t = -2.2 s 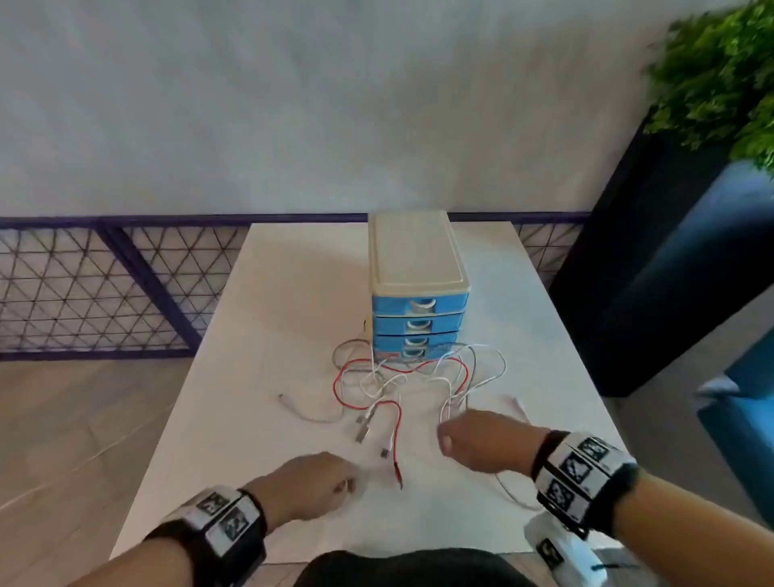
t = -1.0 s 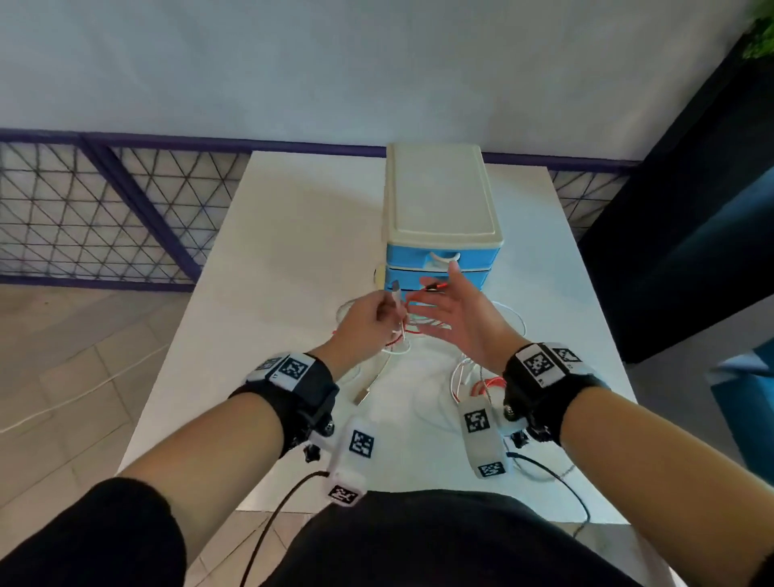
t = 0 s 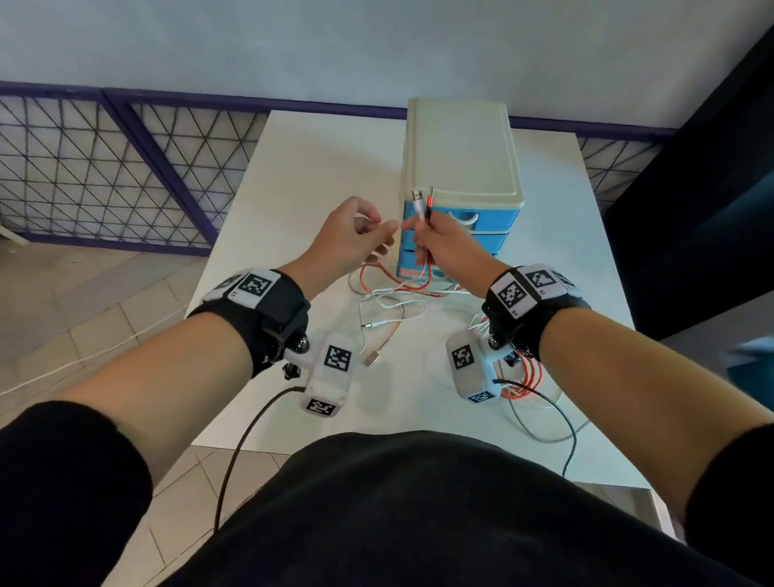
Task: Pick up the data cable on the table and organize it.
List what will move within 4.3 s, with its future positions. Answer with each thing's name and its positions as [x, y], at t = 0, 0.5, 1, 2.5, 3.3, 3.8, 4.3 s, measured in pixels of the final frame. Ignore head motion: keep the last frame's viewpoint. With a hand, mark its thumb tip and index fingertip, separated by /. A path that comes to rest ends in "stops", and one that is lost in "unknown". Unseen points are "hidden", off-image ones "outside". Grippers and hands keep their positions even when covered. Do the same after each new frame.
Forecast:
bunch of red and white data cables: [409, 286] [411, 273] [403, 267] [393, 281] [393, 275] [409, 217] [429, 210]
left hand: [397, 225]/[379, 223] [373, 319]/[367, 320] [397, 218]/[395, 220] [361, 267]/[351, 266] [366, 272]/[367, 261] [410, 128]/[394, 121] [462, 92]/[465, 45]
right hand: [415, 220]/[404, 229] [417, 215]/[405, 228] [405, 233]/[391, 244] [386, 237]/[383, 260] [391, 233]/[383, 250] [410, 132]/[393, 148] [418, 141]/[400, 141]

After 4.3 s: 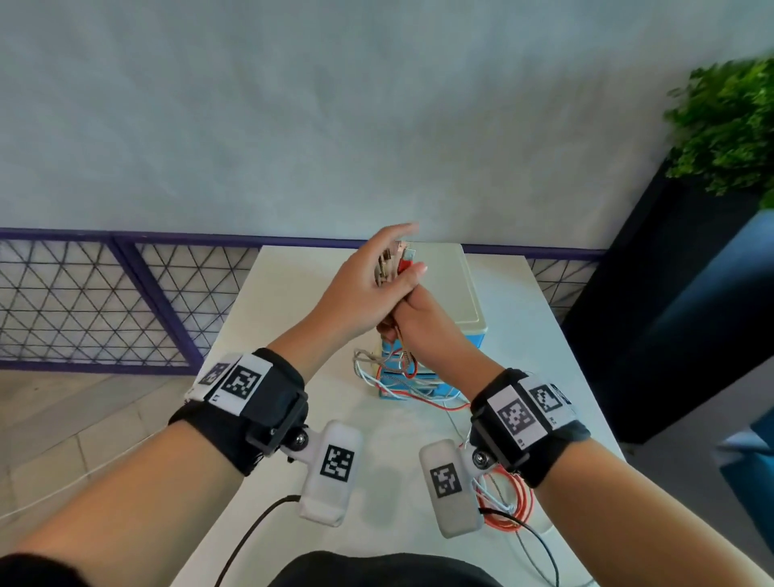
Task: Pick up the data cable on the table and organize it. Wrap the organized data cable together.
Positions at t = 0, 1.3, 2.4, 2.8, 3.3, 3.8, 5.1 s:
bunch of red and white data cables: [403, 357] [400, 344] [383, 350] [396, 319] [401, 359] [412, 343] [397, 345]
left hand: [422, 262]/[421, 229] [426, 315]/[407, 349] [326, 423]/[305, 431] [281, 282]/[292, 274] [367, 354]/[382, 338] [391, 358]/[378, 376] [381, 290]/[369, 314]
right hand: [391, 293]/[376, 296] [408, 230]/[397, 249] [454, 231]/[445, 252] [422, 269]/[418, 294] [419, 284]/[413, 298] [434, 253]/[425, 270] [377, 318]/[358, 317]

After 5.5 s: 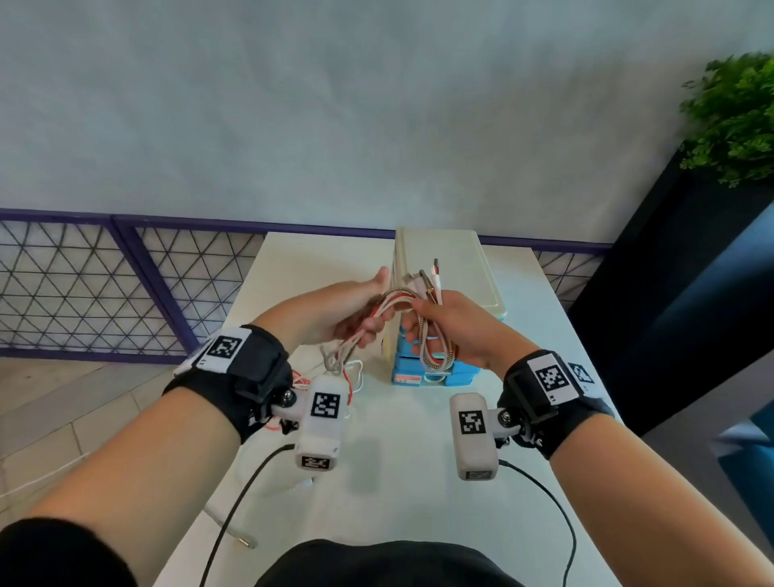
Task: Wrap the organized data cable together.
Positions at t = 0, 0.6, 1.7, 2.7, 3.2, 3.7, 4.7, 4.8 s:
bunch of red and white data cables: [423, 321] [427, 311] [444, 304] [430, 324] [440, 323] [436, 316] [424, 316] [422, 316]
left hand: [394, 267]/[390, 316] [420, 315]/[415, 324] [381, 328]/[372, 362] [409, 299]/[404, 283] [407, 269]/[394, 317] [394, 280]/[388, 318] [419, 321]/[413, 345] [419, 328]/[412, 350]
right hand: [413, 299]/[402, 314] [387, 275]/[405, 295] [455, 224]/[437, 235] [403, 294]/[382, 312] [406, 316]/[407, 329] [411, 291]/[407, 300] [388, 290]/[394, 303] [390, 285]/[392, 305]

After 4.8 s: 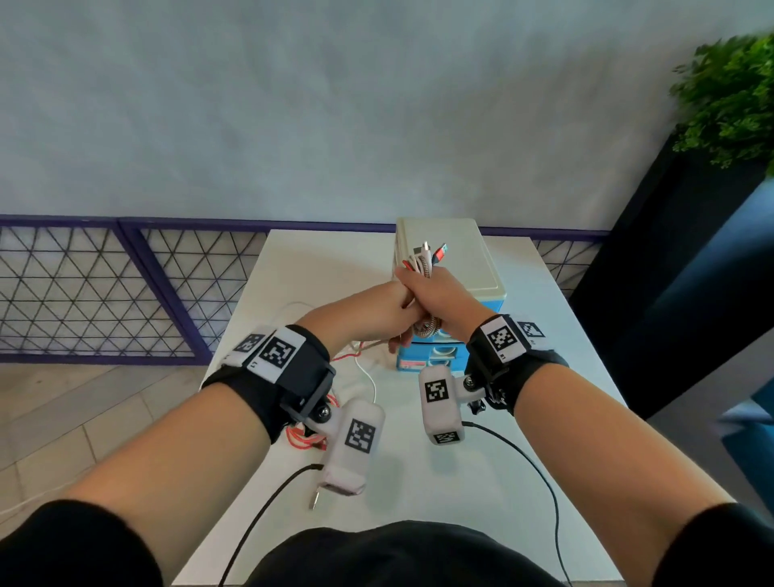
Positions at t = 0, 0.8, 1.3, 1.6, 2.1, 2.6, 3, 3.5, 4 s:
bunch of red and white data cables: [424, 297] [447, 283] [456, 277] [453, 279] [428, 308] [433, 302] [441, 287] stops
left hand: [422, 307]/[416, 327] [417, 330]/[393, 355] [382, 321]/[385, 337] [380, 299]/[385, 314] [400, 291]/[396, 272] [387, 307]/[380, 316] [343, 331]/[351, 345] [402, 300]/[388, 258] [392, 253]/[391, 308]
right hand: [393, 269]/[395, 288] [441, 221]/[446, 239] [460, 217]/[462, 232] [425, 241]/[428, 258] [396, 311]/[387, 313] [408, 292]/[403, 279] [415, 275]/[412, 264] [412, 287]/[420, 294] [411, 289]/[422, 299]

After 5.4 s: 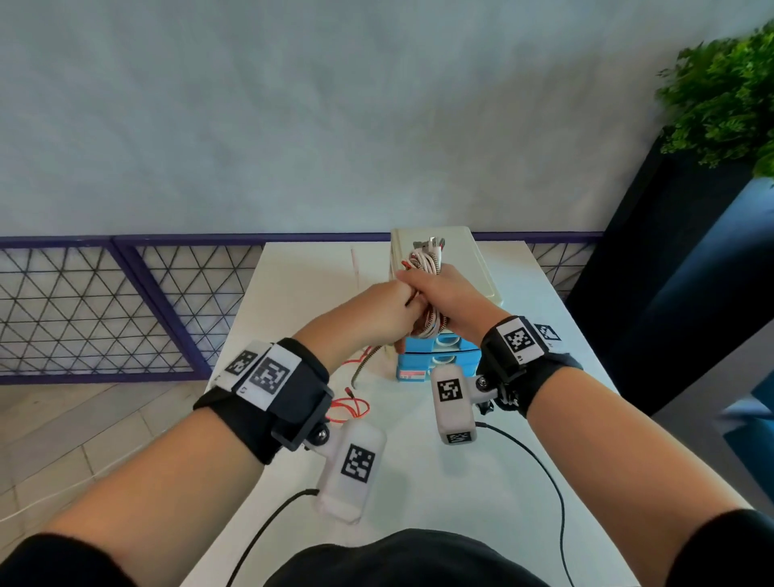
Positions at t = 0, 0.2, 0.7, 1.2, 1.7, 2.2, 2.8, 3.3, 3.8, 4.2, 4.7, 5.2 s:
bunch of red and white data cables: [426, 290] [422, 295] [431, 286] [453, 287] [459, 290] [425, 309] [435, 324] [445, 304] [420, 306] [446, 272] [431, 305] [446, 305]
left hand: [425, 294]/[418, 317] [422, 322]/[410, 346] [433, 343]/[411, 375] [420, 342]/[412, 372] [391, 346]/[394, 354] [403, 327]/[392, 283] [391, 307]/[386, 277] [368, 296]/[384, 296] [416, 302]/[419, 301] [420, 333]/[433, 354] [407, 305]/[392, 291] [387, 282]/[386, 317]
right hand: [398, 275]/[401, 284] [397, 276]/[401, 288] [413, 239]/[424, 260] [437, 241]/[451, 262] [434, 246]/[449, 255] [386, 280]/[379, 303] [404, 328]/[413, 328] [420, 280]/[424, 287] [386, 284]/[390, 292] [432, 255]/[431, 259] [407, 292]/[405, 293] [423, 283]/[423, 290]

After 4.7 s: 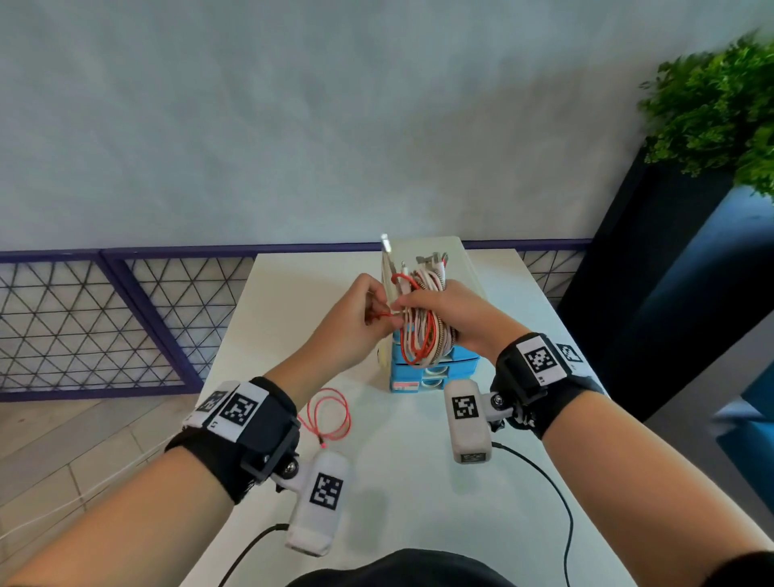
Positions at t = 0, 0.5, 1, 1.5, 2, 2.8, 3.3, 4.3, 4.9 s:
bunch of red and white data cables: [422, 317] [437, 317] [421, 316] [440, 294] [430, 319] [456, 309] [425, 316] [424, 337] [447, 313]
left hand: [398, 318]/[382, 304] [377, 295]/[377, 330] [415, 303]/[417, 304] [402, 321]/[399, 338] [395, 338]/[396, 349] [361, 314]/[367, 330] [423, 319]/[423, 332] [393, 324]/[389, 324] [359, 336]/[364, 345]
right hand: [397, 304]/[395, 306] [413, 296]/[413, 302] [403, 266]/[387, 301] [424, 281]/[425, 282] [403, 301]/[405, 306] [427, 286]/[434, 290] [390, 293]/[395, 304] [398, 333]/[395, 332] [430, 301]/[437, 295]

